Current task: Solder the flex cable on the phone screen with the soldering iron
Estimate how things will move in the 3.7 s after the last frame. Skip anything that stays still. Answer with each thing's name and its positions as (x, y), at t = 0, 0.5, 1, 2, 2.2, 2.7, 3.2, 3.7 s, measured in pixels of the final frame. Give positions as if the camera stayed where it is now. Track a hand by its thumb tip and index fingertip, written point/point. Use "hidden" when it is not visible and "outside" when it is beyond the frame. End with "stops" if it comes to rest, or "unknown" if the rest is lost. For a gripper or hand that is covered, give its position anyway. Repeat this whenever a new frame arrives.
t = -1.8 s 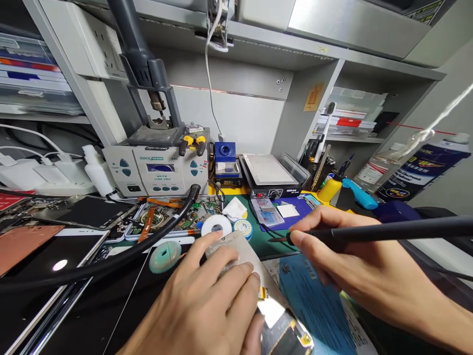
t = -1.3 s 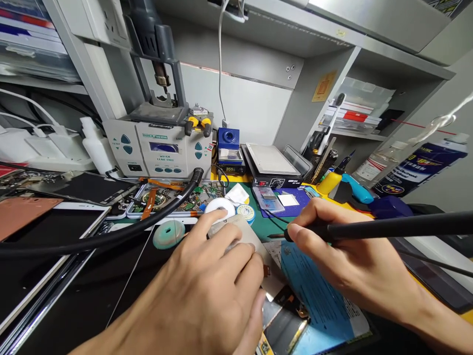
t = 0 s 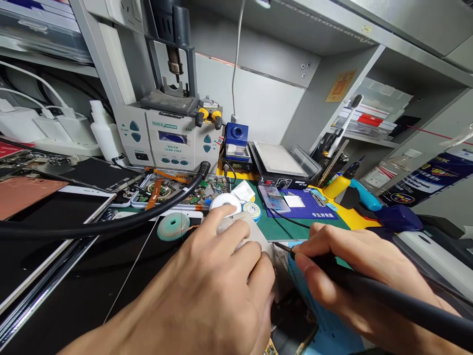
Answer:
grey soldering iron: (358, 284) (352, 291) (382, 250) (365, 201) (368, 206) (370, 204) (380, 207) (369, 221)
left hand: (273, 282)/(262, 285) (270, 278)/(258, 279) (277, 282)/(261, 280) (267, 266)/(264, 268) (267, 267)/(270, 267) (269, 270)/(274, 267) (271, 265)/(274, 259) (261, 263)/(270, 264)
right hand: (305, 258)/(308, 274) (309, 266)/(308, 281) (319, 232)/(333, 251) (320, 201)/(332, 220) (321, 216)/(325, 220) (320, 209)/(328, 222) (334, 206)/(340, 225) (322, 235)/(328, 250)

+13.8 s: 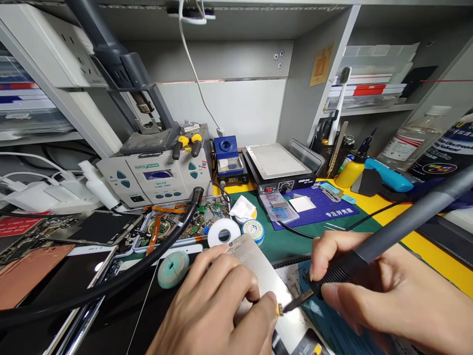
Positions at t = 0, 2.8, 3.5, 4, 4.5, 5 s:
grey soldering iron: (375, 248) (372, 221) (370, 223) (364, 214) (363, 220) (360, 214)
left hand: (249, 293)/(269, 312) (256, 304)/(273, 304) (254, 304)/(272, 307) (247, 306)/(265, 300) (163, 236)/(177, 233) (176, 240)/(175, 245)
right hand: (315, 298)/(314, 281) (329, 258)/(334, 265) (334, 264)/(336, 267) (321, 226)/(333, 247) (320, 216)/(361, 248) (320, 206)/(324, 226)

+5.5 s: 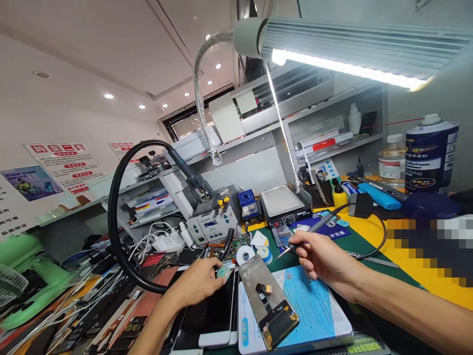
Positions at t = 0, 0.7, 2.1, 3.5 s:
grey soldering iron: (309, 234) (307, 234) (299, 236) (301, 231)
green desoldering wick spool: (222, 273) (213, 295) (250, 285) (235, 269)
left hand: (227, 277)/(221, 275) (214, 297)/(210, 290) (252, 282)/(255, 275) (235, 265)/(234, 255)
right hand: (286, 234)/(285, 242) (285, 235)/(286, 246) (281, 249)/(291, 258) (281, 246)/(292, 256)

